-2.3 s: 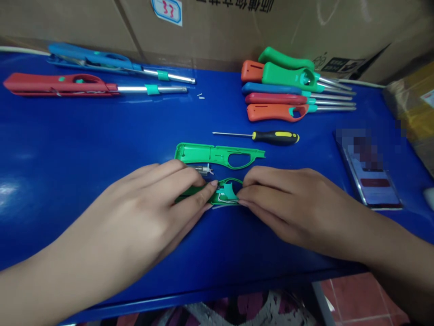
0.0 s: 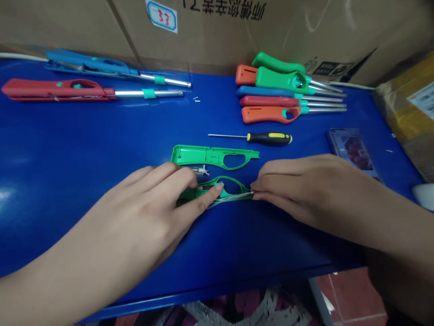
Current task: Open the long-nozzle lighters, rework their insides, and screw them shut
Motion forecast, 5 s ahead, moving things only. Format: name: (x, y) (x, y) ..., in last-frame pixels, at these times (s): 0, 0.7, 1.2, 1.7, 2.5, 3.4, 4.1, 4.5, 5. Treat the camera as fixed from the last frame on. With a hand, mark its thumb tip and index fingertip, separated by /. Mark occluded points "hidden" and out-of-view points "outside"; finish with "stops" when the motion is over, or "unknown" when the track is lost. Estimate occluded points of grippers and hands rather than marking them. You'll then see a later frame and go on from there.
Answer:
clear gas tank with valve: (196, 171) (196, 171) (196, 171) (196, 171) (196, 171) (183, 172) (185, 174) (183, 178) (184, 167)
left hand: (197, 209)/(221, 191) (199, 209)/(221, 193) (198, 210)/(221, 193) (198, 215)/(225, 195) (206, 211)/(212, 191) (192, 184)/(195, 172) (184, 175)/(187, 171) (185, 180)/(187, 177) (185, 176)/(175, 173)
right hand: (262, 193)/(254, 198) (257, 193)/(257, 203) (253, 200)/(243, 198) unknown

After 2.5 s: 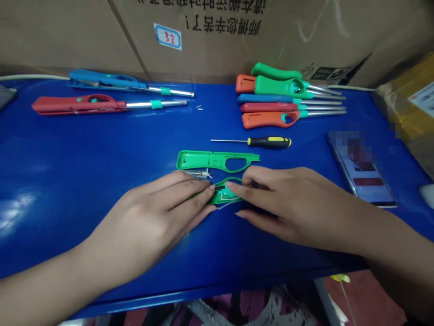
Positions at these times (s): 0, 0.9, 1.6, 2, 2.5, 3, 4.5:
clear gas tank with valve: (195, 175) (188, 175) (189, 178) (188, 181) (189, 170) (198, 184) (199, 190)
left hand: (209, 211)/(215, 193) (196, 186)/(199, 175) (189, 178)/(191, 174) (190, 182)/(191, 180) (190, 178)/(181, 177) (207, 195)/(212, 192) (215, 196)/(227, 192)
right hand: (242, 210)/(232, 194) (251, 202)/(240, 197) (243, 200)/(241, 201) (245, 202)/(246, 206) (242, 203)/(244, 208) (242, 196)/(246, 200) (237, 193)/(237, 200)

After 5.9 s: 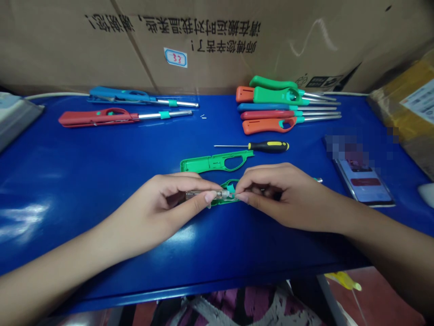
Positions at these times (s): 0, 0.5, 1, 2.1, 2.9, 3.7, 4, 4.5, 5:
clear gas tank with valve: (204, 194) (205, 197) (206, 199) (207, 193) (203, 191) (193, 193) (193, 194) (194, 192) (198, 190)
left hand: (218, 196)/(230, 198) (219, 199)/(230, 201) (220, 202)/(231, 201) (219, 199)/(225, 190) (215, 196)/(223, 187) (202, 198)/(209, 194) (202, 197)/(208, 192) (202, 194)/(207, 197) (208, 203)/(221, 198)
right hand: (240, 194)/(239, 203) (239, 196)/(240, 207) (240, 200)/(241, 210) (238, 192)/(238, 198) (240, 191)/(237, 196) (246, 185)/(237, 188) (246, 187)/(237, 189) (245, 191)/(238, 188) (248, 190)/(240, 190)

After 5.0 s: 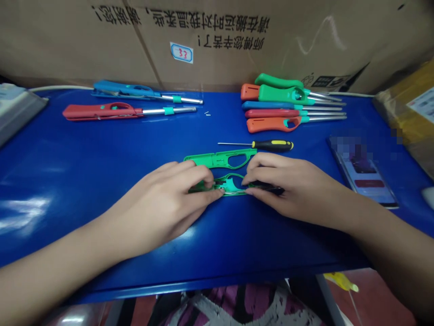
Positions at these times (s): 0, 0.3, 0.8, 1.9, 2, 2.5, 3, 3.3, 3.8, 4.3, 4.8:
green lighter casing half: (220, 159) (220, 159) (220, 159) (220, 159) (220, 159) (220, 159) (220, 159) (220, 159) (220, 159) (218, 158) (221, 149)
clear gas tank with valve: (202, 187) (202, 186) (202, 182) (212, 182) (202, 178) (202, 182) (206, 181) (210, 185) (207, 184) (201, 184) (201, 184)
left hand: (212, 200)/(225, 195) (215, 201)/(224, 194) (210, 196)/(221, 189) (204, 189)/(222, 179) (208, 193)/(225, 181) (208, 195)/(222, 184) (204, 193)/(217, 184) (207, 192)/(212, 181) (207, 190)/(207, 186) (200, 177)/(199, 171) (202, 169)/(209, 150)
right hand: (252, 188)/(244, 188) (261, 187)/(252, 188) (260, 187)/(248, 190) (258, 181)/(259, 188) (258, 181)/(260, 188) (257, 182)/(260, 189) (258, 182)/(260, 188) (241, 200)/(224, 173) (231, 211)/(212, 183) (250, 174)/(232, 161) (254, 163)/(256, 166)

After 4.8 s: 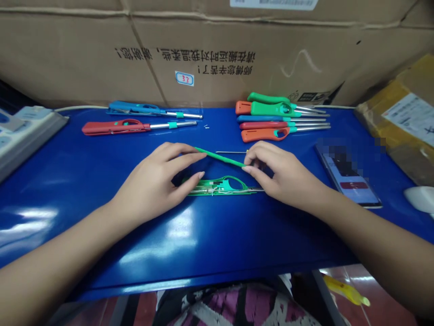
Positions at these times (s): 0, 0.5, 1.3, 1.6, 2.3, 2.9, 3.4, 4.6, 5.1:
green lighter casing half: (218, 157) (220, 173) (218, 185) (218, 184) (218, 185) (221, 182) (221, 179) (221, 188) (220, 184)
left hand: (202, 174)/(208, 158) (200, 182)/(212, 165) (201, 196)/(206, 183) (203, 196)/(206, 185) (203, 194)/(206, 183) (209, 194)/(206, 193) (204, 189)/(200, 190) (221, 198)/(232, 187) (220, 194)/(229, 179)
right hand: (247, 168)/(248, 171) (246, 171)/(250, 173) (234, 193)/(231, 181) (236, 194)/(230, 181) (234, 193)/(227, 174) (240, 186)/(243, 184) (243, 184)/(242, 182) (236, 192)/(224, 188) (233, 190)/(223, 182)

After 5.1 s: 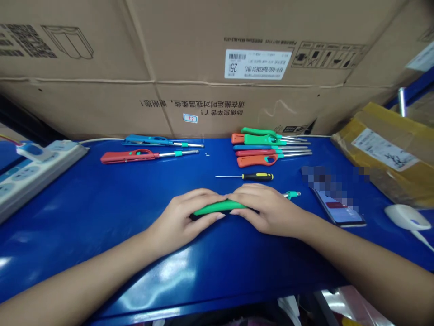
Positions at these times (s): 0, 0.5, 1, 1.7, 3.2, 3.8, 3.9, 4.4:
green long-nozzle lighter body: (227, 206) (226, 194) (224, 201) (204, 180) (219, 198) (221, 201) stops
green lighter casing half: (220, 206) (216, 192) (215, 201) (194, 180) (210, 196) (211, 202) stops
left hand: (220, 215)/(227, 201) (205, 201)/(212, 194) (211, 211)/(222, 197) (194, 185)/(194, 191) (211, 201)/(216, 199) (210, 205)/(217, 201) (210, 204)/(217, 201) (212, 209)/(220, 198)
right hand: (232, 211)/(223, 204) (247, 195)/(242, 192) (239, 200)/(235, 193) (256, 179)/(250, 174) (243, 202)/(236, 197) (251, 198)/(237, 197) (252, 199)/(237, 197) (245, 199)/(239, 199)

